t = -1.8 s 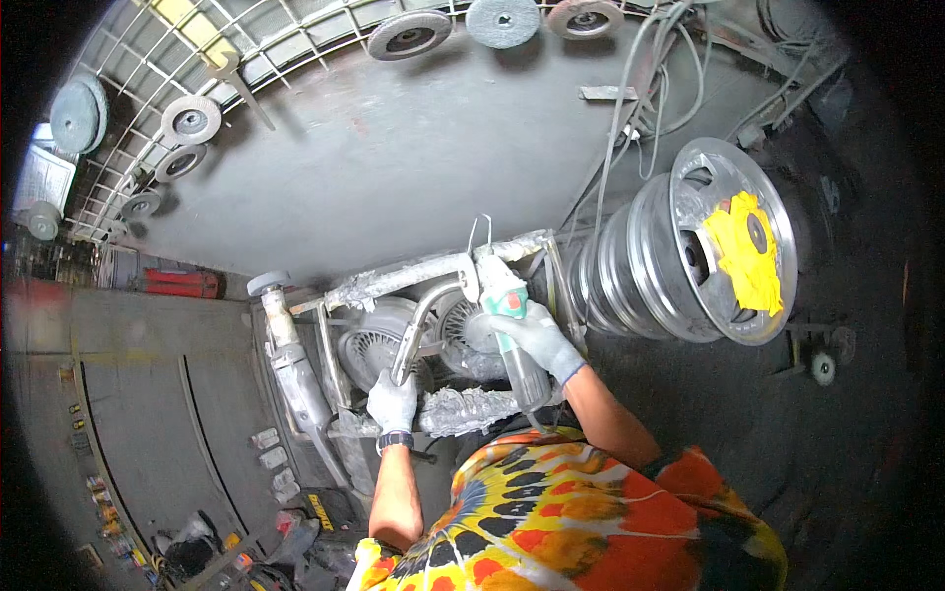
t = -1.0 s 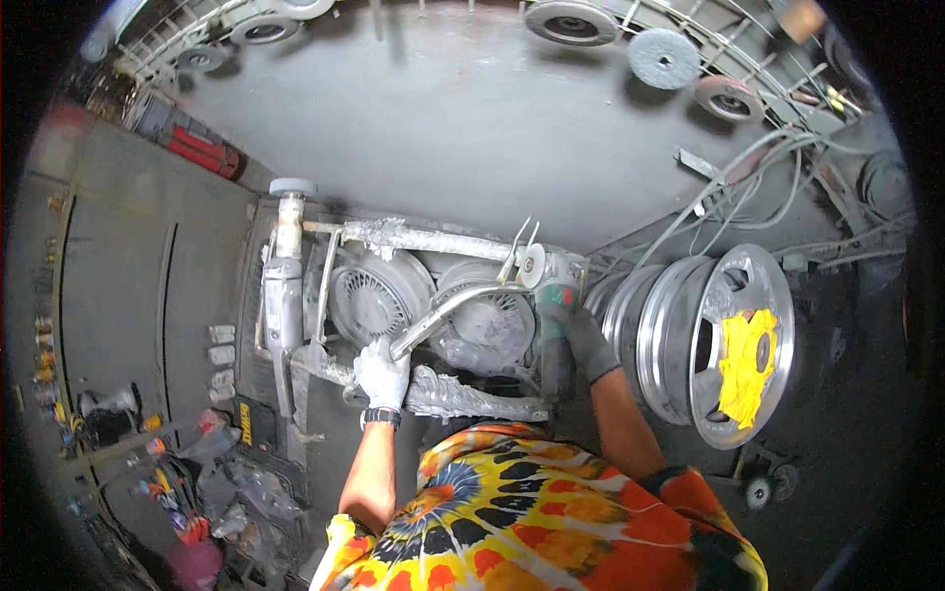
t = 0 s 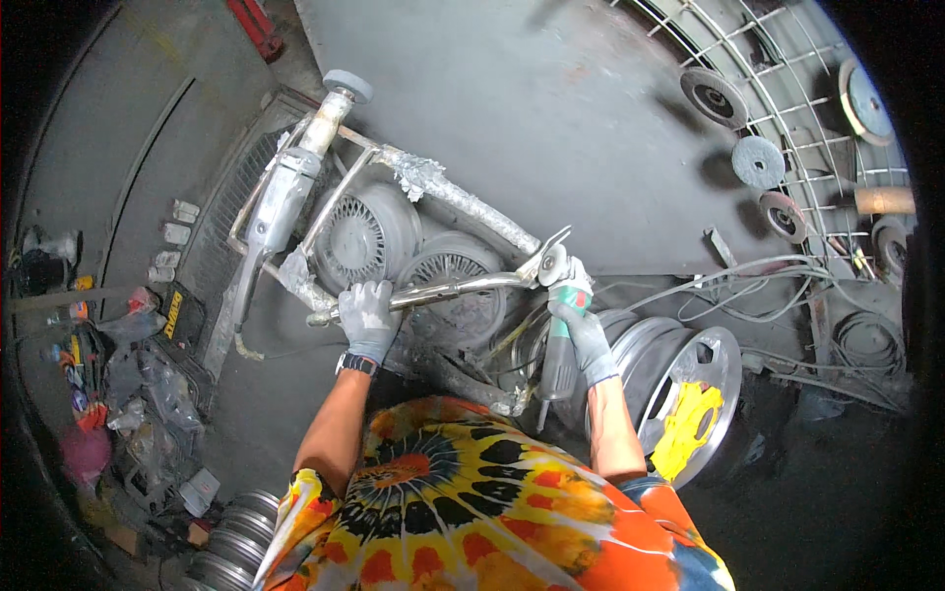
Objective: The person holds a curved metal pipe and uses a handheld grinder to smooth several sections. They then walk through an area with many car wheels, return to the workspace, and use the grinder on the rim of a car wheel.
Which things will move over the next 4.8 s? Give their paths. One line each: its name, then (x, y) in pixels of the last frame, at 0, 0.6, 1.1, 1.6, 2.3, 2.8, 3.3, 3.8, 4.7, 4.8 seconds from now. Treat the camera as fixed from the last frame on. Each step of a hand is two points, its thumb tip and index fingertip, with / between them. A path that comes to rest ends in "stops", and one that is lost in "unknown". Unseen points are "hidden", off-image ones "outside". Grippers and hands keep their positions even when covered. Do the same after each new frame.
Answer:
curved metal pipe with brackets: (424, 295) (425, 295) (422, 285) (414, 268) (376, 253) (380, 288) (372, 309) (380, 334) (392, 346) (392, 346)
green handheld angle grinder: (567, 313) (571, 308) (586, 295) (600, 317) (606, 364) (600, 387) (598, 399) (596, 401) (586, 395) (588, 394)
left hand: (396, 305)/(387, 291) (393, 305)/(389, 279) (395, 298)/(385, 289) (388, 284)/(376, 272) (351, 279)/(333, 272) (364, 310)/(351, 297) (359, 337)/(350, 320) (365, 369)/(353, 360) (380, 384)/(369, 383) (380, 386)/(370, 383)
right hand: (555, 306)/(551, 311) (560, 300)/(559, 308) (572, 295)/(575, 298) (595, 316)/(585, 320) (601, 371)/(593, 367) (585, 391)/(583, 373) (581, 407)/(580, 386) (578, 407)/(583, 382) (566, 404)/(570, 379) (569, 402)/(573, 379)

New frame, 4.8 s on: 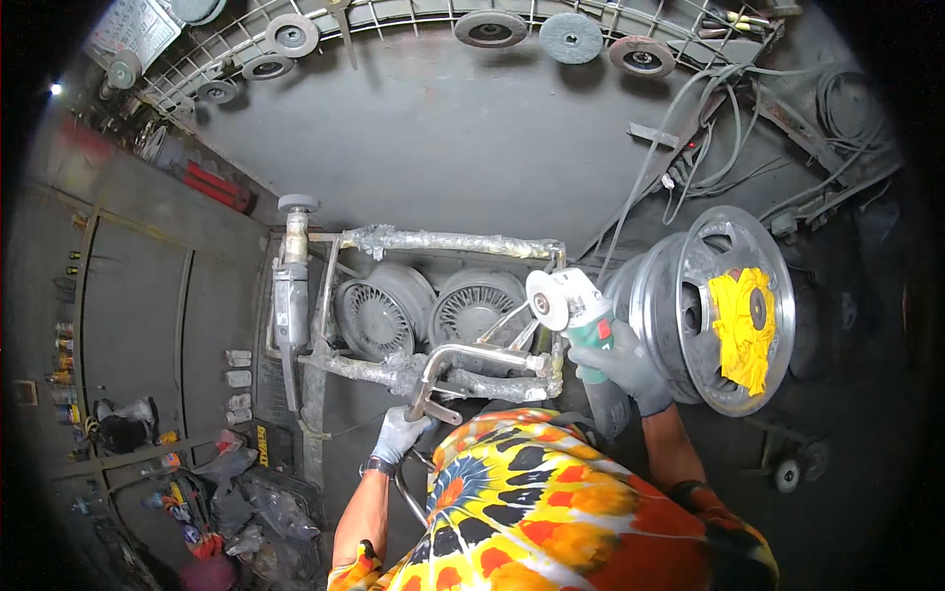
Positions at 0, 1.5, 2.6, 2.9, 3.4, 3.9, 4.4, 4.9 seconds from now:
curved metal pipe with brackets: (427, 384) (419, 421) (389, 408) (389, 408) (389, 418) (415, 456) (400, 462) (380, 452)
green handheld angle grinder: (592, 338) (576, 338) (537, 340) (554, 331) (544, 358) (519, 372) (520, 357) (505, 379)
left hand: (429, 421)/(422, 422) (416, 448)/(408, 448) (374, 423)/(366, 425) (374, 427)/(366, 428) (378, 447)/(369, 449) (403, 489)/(396, 494) (381, 483)/(372, 481) (353, 463)/(344, 471)
right hand: (574, 354)/(573, 332) (562, 354)/(563, 335) (515, 359)/(525, 326) (530, 348)/(543, 323) (526, 371)/(531, 357) (508, 387)/(512, 377) (508, 368)/(514, 361) (493, 394)/(493, 379)

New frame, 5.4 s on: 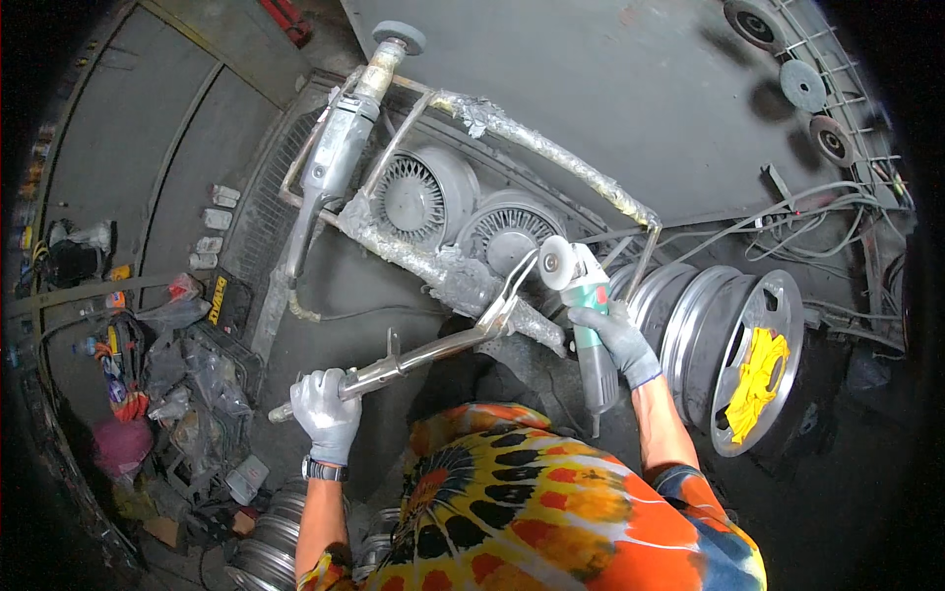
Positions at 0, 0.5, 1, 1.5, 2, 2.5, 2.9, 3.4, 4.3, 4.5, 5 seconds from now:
curved metal pipe with brackets: (393, 368) (404, 393) (399, 385) (386, 362) (376, 341) (376, 330) (380, 329) (379, 349) (333, 321) (293, 293) (351, 334)
green handheld angle grinder: (588, 307) (570, 331) (577, 320) (581, 307) (583, 280) (576, 294) (573, 273) (549, 291) (647, 362) (650, 389) (654, 433)
left hand: (352, 375)/(342, 382) (367, 406)/(358, 412) (365, 400)/(355, 403) (355, 383)/(346, 384) (356, 365)/(346, 360) (360, 351)/(354, 350) (357, 348)/(355, 346) (354, 368)/(350, 361) (350, 375)/(330, 373) (353, 348)/(338, 348) (308, 270)/(328, 286)
right hand: (574, 313)/(572, 308) (557, 336)/(558, 336) (561, 330)/(561, 318) (563, 323)/(561, 301) (566, 297)/(565, 276) (561, 312)/(562, 289) (557, 285)/(559, 276) (533, 306)/(537, 289) (640, 363)/(637, 348) (647, 389)/(644, 374) (654, 436)/(649, 428)

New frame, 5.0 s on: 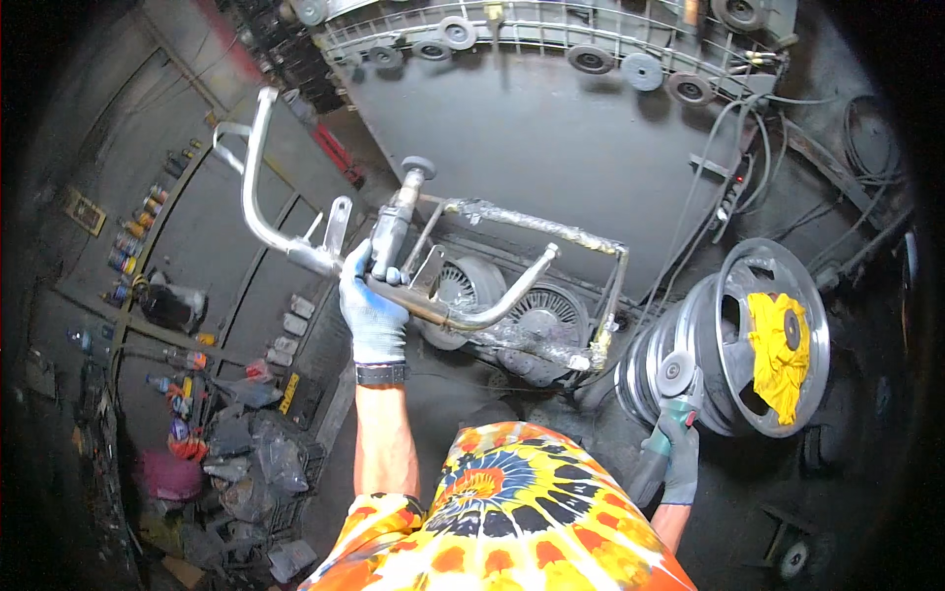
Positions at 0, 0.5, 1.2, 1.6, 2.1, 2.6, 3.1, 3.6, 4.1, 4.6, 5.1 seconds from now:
curved metal pipe with brackets: (376, 287) (462, 299) (483, 308) (489, 315) (498, 307) (500, 308) (509, 317) (514, 323) (516, 326) (508, 328) (505, 330)
green handheld angle grinder: (669, 420) (679, 417) (692, 358) (682, 337) (626, 316) (611, 284) (611, 291) (609, 286) (603, 300) (606, 285) (605, 284)
left hand: (358, 244)/(367, 257) (426, 272)/(433, 293) (475, 286)/(486, 298) (478, 297)/(488, 298) (511, 310)/(517, 317) (467, 293)/(451, 290) (487, 296)/(471, 297) (495, 294)/(490, 303) (486, 295)/(484, 306) (489, 294)/(483, 299) (373, 315)/(384, 321)
right hand: (667, 419)/(664, 419) (672, 416)/(672, 411) (678, 365)/(677, 354) (672, 344)/(668, 341) (614, 326)/(614, 322) (597, 293)/(601, 291) (597, 300)/(604, 299) (597, 293)/(602, 295) (590, 306)/(597, 306) (594, 293)/(597, 292) (593, 290)/(598, 291)

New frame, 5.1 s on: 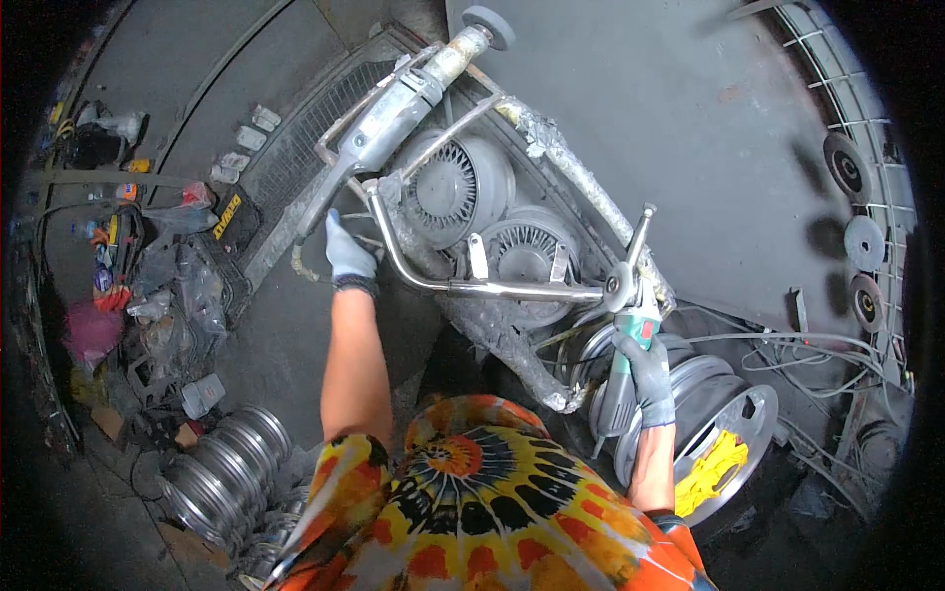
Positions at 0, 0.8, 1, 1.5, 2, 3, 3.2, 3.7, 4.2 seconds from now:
green handheld angle grinder: (633, 335) (618, 342) (612, 341) (608, 339) (609, 330) (607, 313) (609, 307) (612, 292) (613, 290)
left hand: (337, 205)/(350, 209) (319, 205)/(334, 203) (318, 199)/(334, 195) (315, 209)/(328, 208) (319, 237)/(323, 236) (308, 283)/(312, 293) (309, 290)/(312, 291) (315, 308)/(313, 313) (328, 354)/(321, 343)
right hand: (618, 337)/(620, 330) (602, 345)/(606, 335) (596, 346)/(600, 335) (595, 344)/(600, 337) (593, 338)/(599, 329) (591, 319)/(596, 310) (592, 318)/(599, 307) (596, 305)/(601, 296) (594, 299)/(624, 292)

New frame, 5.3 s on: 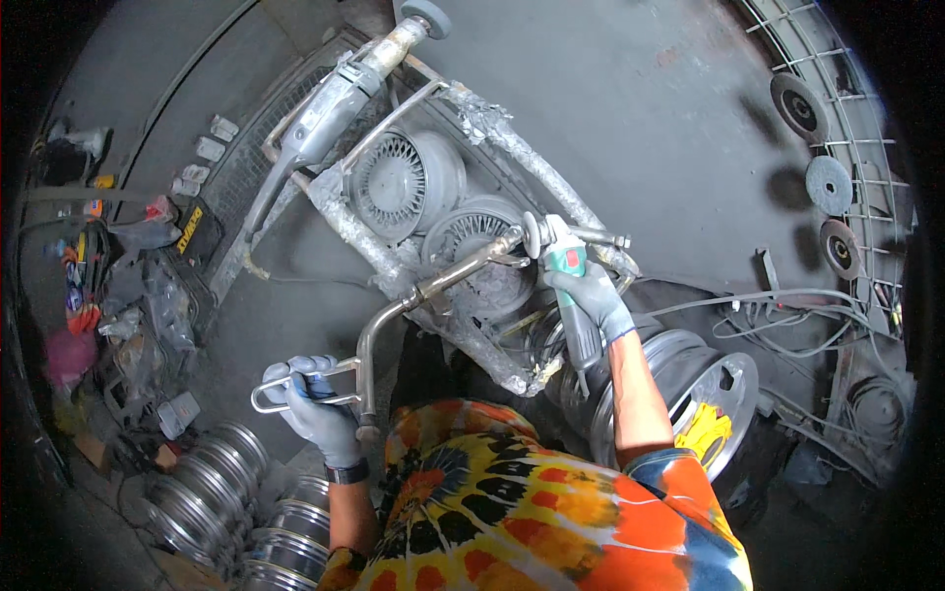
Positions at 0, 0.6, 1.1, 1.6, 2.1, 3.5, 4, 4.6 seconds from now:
curved metal pipe with brackets: (444, 279) (450, 277) (449, 278) (451, 280) (453, 275) (457, 277) (466, 280) (464, 270)
green handheld angle grinder: (567, 266) (579, 253) (575, 251) (581, 250) (583, 246) (581, 271) (654, 308) (662, 315)
left hand: (291, 374)/(286, 362) (316, 410)/(318, 394) (330, 423)/(339, 404) (340, 427)/(349, 404) (340, 425)/(352, 400) (350, 411)/(353, 387) (330, 388)/(338, 371) (340, 403)/(344, 386)
right hand: (549, 280)/(559, 270) (558, 264)/(583, 251) (558, 263)/(569, 247) (567, 267)/(573, 241) (567, 266)/(575, 234) (562, 280)/(572, 268) (636, 309)/(641, 299) (649, 315)/(649, 304)

